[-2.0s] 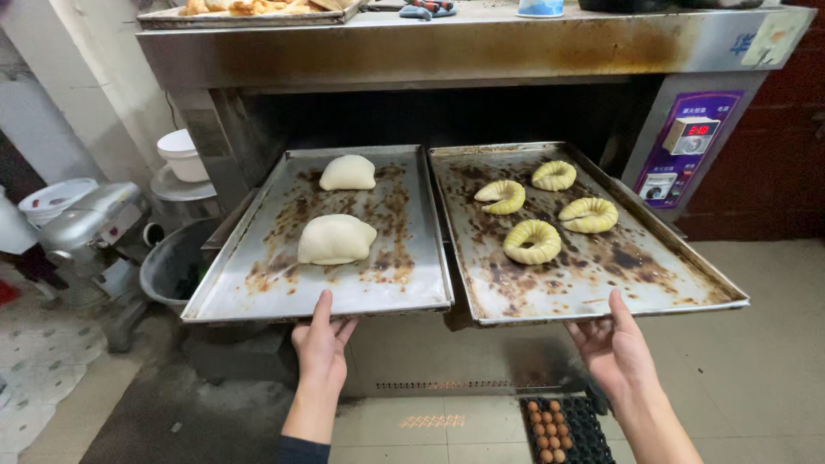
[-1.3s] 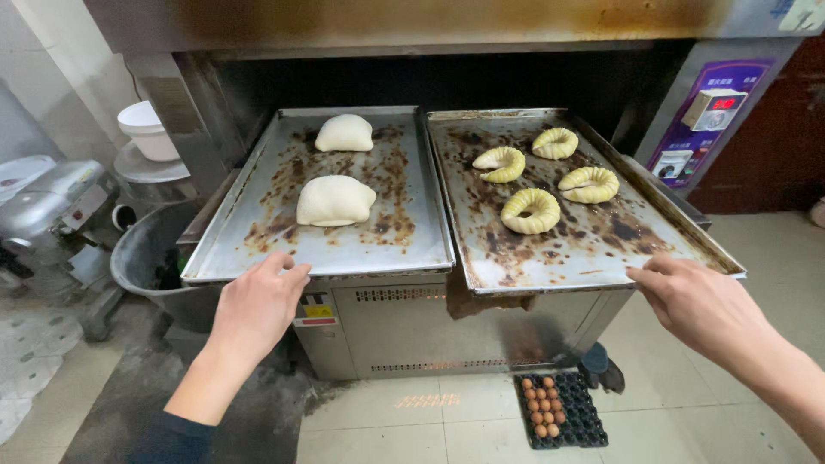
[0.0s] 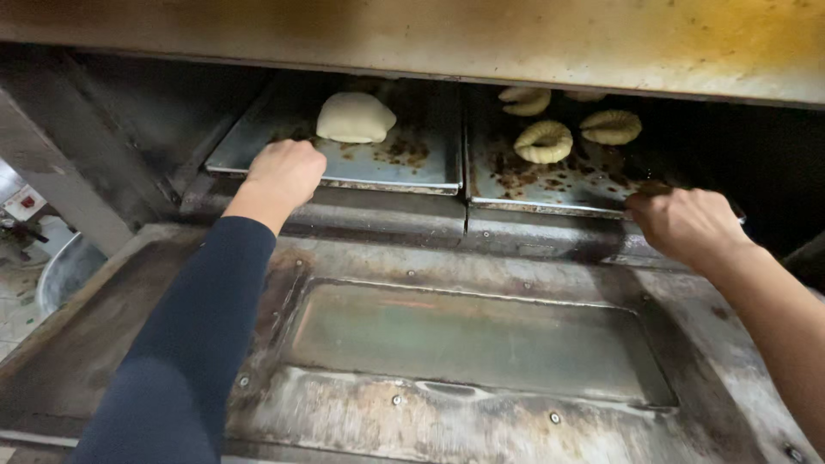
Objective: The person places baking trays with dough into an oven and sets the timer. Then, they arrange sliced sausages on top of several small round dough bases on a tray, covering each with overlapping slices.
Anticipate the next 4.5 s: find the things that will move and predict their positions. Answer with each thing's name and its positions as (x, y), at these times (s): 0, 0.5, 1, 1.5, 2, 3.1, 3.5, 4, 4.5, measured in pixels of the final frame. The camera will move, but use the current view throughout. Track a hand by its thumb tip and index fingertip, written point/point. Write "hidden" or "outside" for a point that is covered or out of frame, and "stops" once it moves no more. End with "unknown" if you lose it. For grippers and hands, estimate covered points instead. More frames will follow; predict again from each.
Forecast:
steel oven door with window and handle: (464, 348) (464, 348) (464, 348) (462, 295) (465, 253) (437, 204) (736, 259) stops
brown cloth with pink edging: outside outside outside outside (563, 396) (597, 245) (622, 252) (547, 234) (457, 217)
left hand: (300, 183)/(302, 177) (333, 195)/(319, 195) outside (370, 391)/(385, 384) (367, 342)/(381, 342) (391, 162)/(417, 190) (694, 295)/(708, 234) (651, 261)/(665, 192) outside
right hand: (638, 214)/(651, 224) (633, 216)/(650, 231) (603, 393)/(613, 374) outside outside (659, 168)/(669, 196) (792, 233)/outside (762, 229)/(779, 178) outside

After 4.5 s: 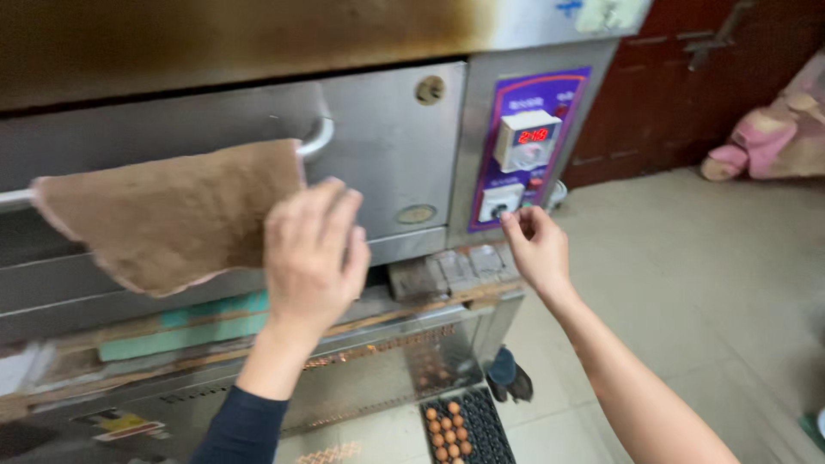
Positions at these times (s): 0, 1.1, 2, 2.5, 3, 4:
left hand: (356, 232)/(349, 197) (464, 255)/(466, 231) (461, 264)/(462, 232) (475, 259)/(477, 235) (470, 260)/(472, 233) (525, 317)/(523, 315)
right hand: (503, 215)/(514, 223) (500, 207)/(501, 222) (504, 209)/(503, 228) (528, 210)/(531, 231) (526, 205)/(528, 229) (635, 320)/(625, 325)

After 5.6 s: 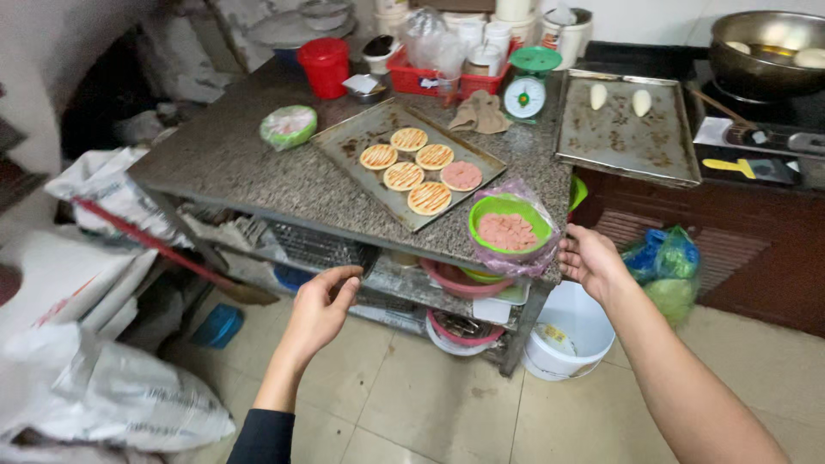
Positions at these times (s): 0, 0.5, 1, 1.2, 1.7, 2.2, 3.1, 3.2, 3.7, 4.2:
small handful of sausage slices: hidden hidden hidden hidden (508, 235) (513, 201) (460, 160) (459, 160) (474, 206) (463, 213)
left hand: (357, 280)/(358, 269) (416, 167)/(420, 166) (451, 152)/(458, 152) (455, 153)/(463, 156) (444, 152)/(451, 155) (453, 159)/(460, 162) (453, 135)/(459, 137) (450, 133)/(452, 135) (440, 137)/(442, 138) (431, 151)/(430, 154)
right hand: (570, 228)/(567, 233) (556, 199)/(549, 202) (513, 231)/(522, 228) (486, 233)/(516, 216) (503, 232)/(512, 239) (513, 202)/(512, 199) (463, 159)/(463, 156) (460, 159)/(461, 156) (479, 204)/(477, 204) (468, 211)/(469, 211)

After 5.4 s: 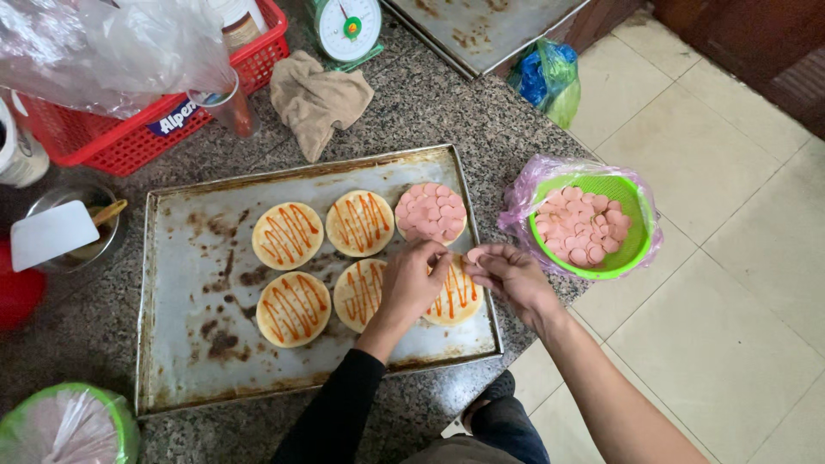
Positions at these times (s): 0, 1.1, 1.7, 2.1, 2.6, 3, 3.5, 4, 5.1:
small handful of sausage slices: (477, 256) (496, 267) (480, 269) (463, 270) hidden hidden hidden hidden hidden
left hand: (451, 257)/(443, 256) (452, 270)/(444, 263) (459, 275)/(451, 273) (453, 274)/(445, 272) (454, 286)/(445, 290) (446, 284)/(439, 286) (480, 256)/(469, 258) (519, 263)/(510, 258) (562, 230)/(555, 213)
right hand: (483, 257)/(475, 253) (505, 257)/(500, 258) (493, 263)/(481, 266) (479, 268)/(468, 272) (511, 263)/(499, 267) (515, 265)/(502, 270) (635, 227)/(627, 228) (569, 260)/(578, 209) (602, 209)/(577, 205)

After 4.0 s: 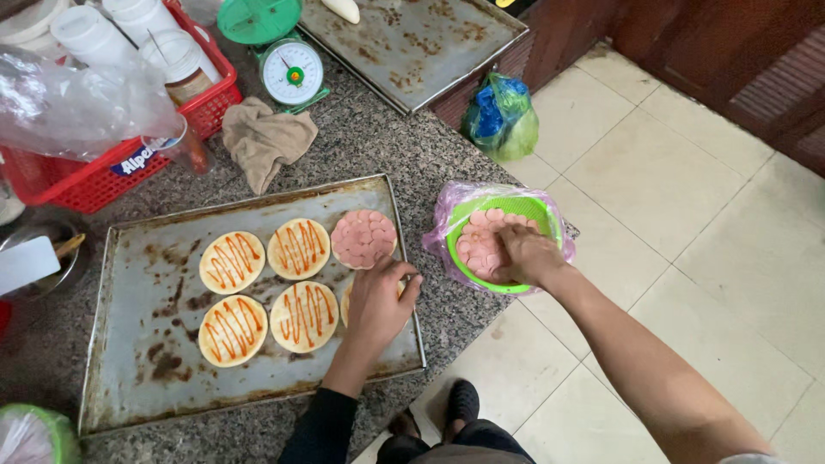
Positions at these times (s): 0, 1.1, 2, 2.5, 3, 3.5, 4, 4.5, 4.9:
handful of sausage slices: (505, 247) (479, 234) (516, 228) (513, 240) (510, 250) (435, 280) (440, 295) (427, 301) (405, 305)
round pink sausage slice: hidden hidden (451, 238) (420, 259) (429, 262) (361, 309) (381, 316) stops
left hand: (419, 279)/(413, 275) (446, 247)/(441, 232) (447, 238)/(442, 235) (418, 263)/(408, 264) (429, 264)/(417, 267) (358, 308)/(351, 316) (376, 320)/(368, 325) (373, 311)/(365, 317) (387, 301)/(382, 299)
right hand: (491, 277)/(499, 230) (493, 228)/(475, 225) (511, 219)/(504, 214) (514, 236)/(518, 229) (511, 229)/(507, 243) (443, 271)/(427, 270) (443, 290)/(435, 287) (435, 291)/(421, 292) (407, 303)/(399, 299)

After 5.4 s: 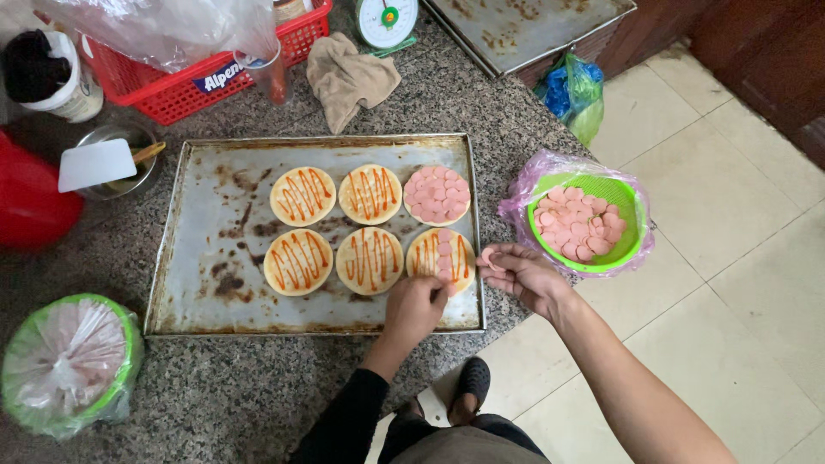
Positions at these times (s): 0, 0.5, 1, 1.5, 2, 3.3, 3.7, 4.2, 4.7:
handful of sausage slices: (490, 259) (489, 261) (487, 231) (461, 217) (451, 226) (481, 234) (460, 232) (456, 238) (474, 235)
left hand: (447, 286)/(442, 285) (445, 284)/(433, 291) (476, 237)/(466, 227) (451, 199)/(444, 197) (437, 220)/(431, 219) (433, 225)/(425, 225) (445, 224)/(449, 213) (440, 228)/(438, 222) (421, 237)/(411, 244)
right hand: (494, 257)/(487, 251) (496, 258)/(486, 254) (497, 233)/(485, 223) (470, 214)/(456, 207) (451, 217)/(443, 219) (490, 227)/(479, 231) (468, 220)/(455, 223) (462, 229)/(455, 230) (482, 235)/(474, 234)

